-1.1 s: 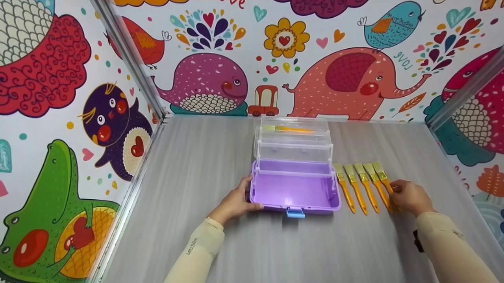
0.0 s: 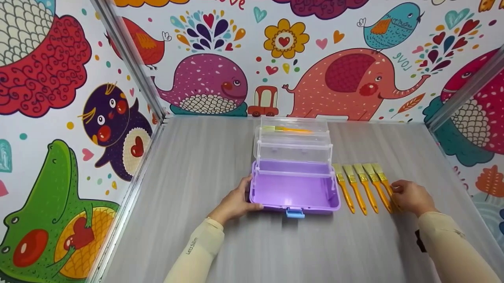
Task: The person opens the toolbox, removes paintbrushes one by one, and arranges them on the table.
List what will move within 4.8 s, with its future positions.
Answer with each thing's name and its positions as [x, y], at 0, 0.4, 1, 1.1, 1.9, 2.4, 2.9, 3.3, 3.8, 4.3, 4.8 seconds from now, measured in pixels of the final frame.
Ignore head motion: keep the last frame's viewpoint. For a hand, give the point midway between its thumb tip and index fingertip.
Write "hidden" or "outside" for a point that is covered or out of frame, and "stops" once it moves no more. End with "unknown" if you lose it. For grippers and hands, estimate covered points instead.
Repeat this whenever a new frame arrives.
right hand: [391, 196] [391, 190] [378, 163] [373, 159] [331, 137] [315, 132] [306, 127] [297, 127] [292, 130] stops

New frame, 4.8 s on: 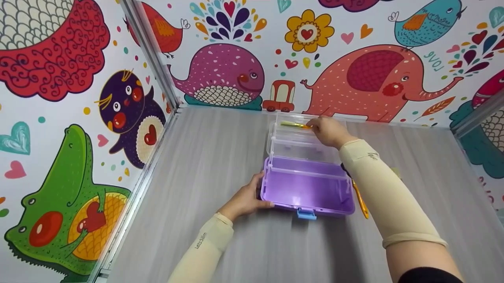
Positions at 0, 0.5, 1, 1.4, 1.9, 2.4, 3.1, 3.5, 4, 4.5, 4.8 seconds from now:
yellow-handled paintbrush: [302, 126] [303, 121] [312, 118] [326, 127] [347, 141] [369, 159] [401, 176] [415, 182] [422, 190] [421, 192] [417, 193]
right hand: [310, 131] [310, 128] [320, 127] [332, 136] [349, 150] [370, 166] [401, 185] [413, 192] [421, 198] stops

